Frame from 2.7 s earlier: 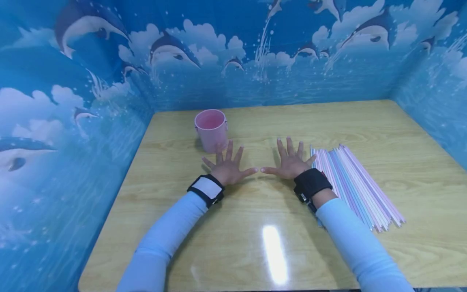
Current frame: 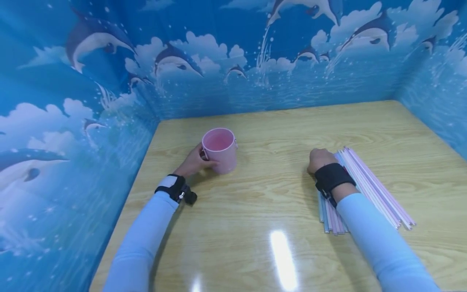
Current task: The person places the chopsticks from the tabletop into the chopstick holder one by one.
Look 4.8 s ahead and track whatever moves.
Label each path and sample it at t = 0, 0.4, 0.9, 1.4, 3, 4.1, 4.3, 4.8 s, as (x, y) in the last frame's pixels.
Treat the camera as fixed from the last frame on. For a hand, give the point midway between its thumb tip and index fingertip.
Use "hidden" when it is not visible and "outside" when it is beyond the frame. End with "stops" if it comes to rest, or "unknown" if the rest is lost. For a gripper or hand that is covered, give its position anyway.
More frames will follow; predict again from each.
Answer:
pale green chopstick: (320, 207) (315, 193) (304, 155) (245, 86) (224, 122) stops
light blue chopstick: (325, 213) (325, 213) (325, 213) (325, 213) (325, 213) (318, 215) (318, 208) (276, 94)
right hand: (314, 169) (312, 170) (297, 144) (246, 91) (317, 165) (307, 163) (310, 158) (288, 84)

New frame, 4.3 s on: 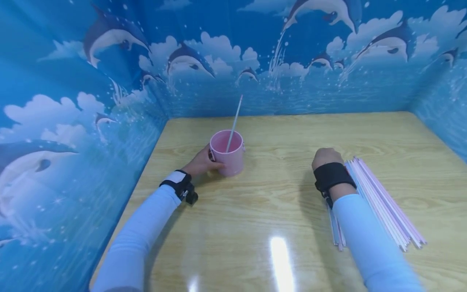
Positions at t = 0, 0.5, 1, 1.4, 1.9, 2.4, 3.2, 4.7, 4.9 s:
light blue chopstick: (332, 219) (299, 97) (245, 106) (236, 122) stops
pale pink chopstick: hidden hidden hidden hidden hidden (333, 211) (332, 230) (245, 116) (246, 125)
right hand: (320, 165) (304, 89) (252, 94) (239, 115) (258, 123) unknown

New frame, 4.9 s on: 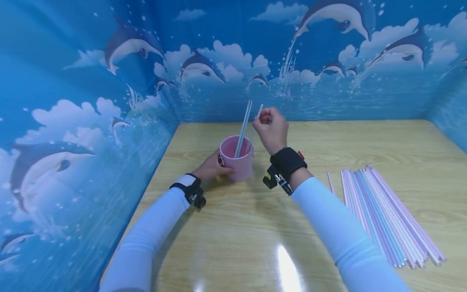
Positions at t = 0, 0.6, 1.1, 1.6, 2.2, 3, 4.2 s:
pink chopstick: (331, 185) (331, 185) (331, 185) (346, 246) (323, 183) (255, 109) (249, 129)
right hand: (256, 116) (289, 127) (333, 179) (323, 175) (312, 141) (265, 81) (308, 140)

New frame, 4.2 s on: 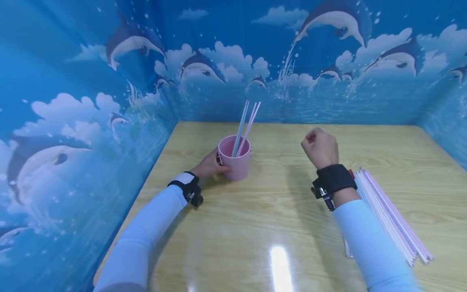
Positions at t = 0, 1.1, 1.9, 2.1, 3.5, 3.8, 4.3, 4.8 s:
pinkish white chopstick: (347, 247) (342, 234) (321, 170) (305, 120) (257, 132) (250, 129) stops
right hand: (305, 142) (330, 179) (315, 136) (310, 96) (260, 122) (287, 137) (334, 187) (337, 188)

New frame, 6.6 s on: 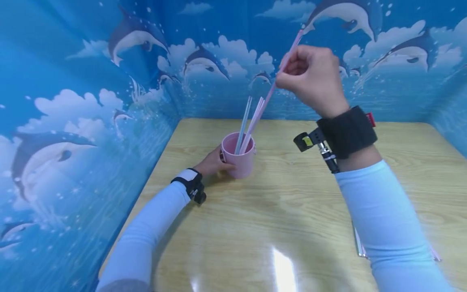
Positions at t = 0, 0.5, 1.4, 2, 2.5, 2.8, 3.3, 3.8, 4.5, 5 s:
pink chopstick: (275, 84) (251, 131) (258, 127) stops
pale green chopstick: (358, 242) (358, 242) (358, 242) (352, 231) (313, 130) (283, 86) (248, 125) stops
pink chopstick: hidden hidden hidden hidden (353, 206) (353, 206) (353, 206) (353, 206) (353, 206) (363, 242)
right hand: (278, 78) (250, 127) (345, 183) (333, 181) (316, 108) (290, 72) (250, 117) (313, 145) (348, 188) (341, 185)

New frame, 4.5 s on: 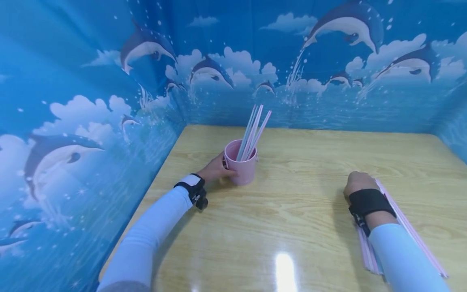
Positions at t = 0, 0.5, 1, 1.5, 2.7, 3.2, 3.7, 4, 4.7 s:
pink chopstick: (363, 247) (362, 250) (355, 236) (339, 135) (259, 138) stops
pinkish white chopstick: hidden hidden (366, 261) (366, 261) (366, 261) (361, 245) (342, 212) (337, 109) (250, 121)
right hand: (351, 196) (343, 193) (339, 187) (338, 119) (299, 148) (339, 193) (327, 177) (340, 94) (256, 106)

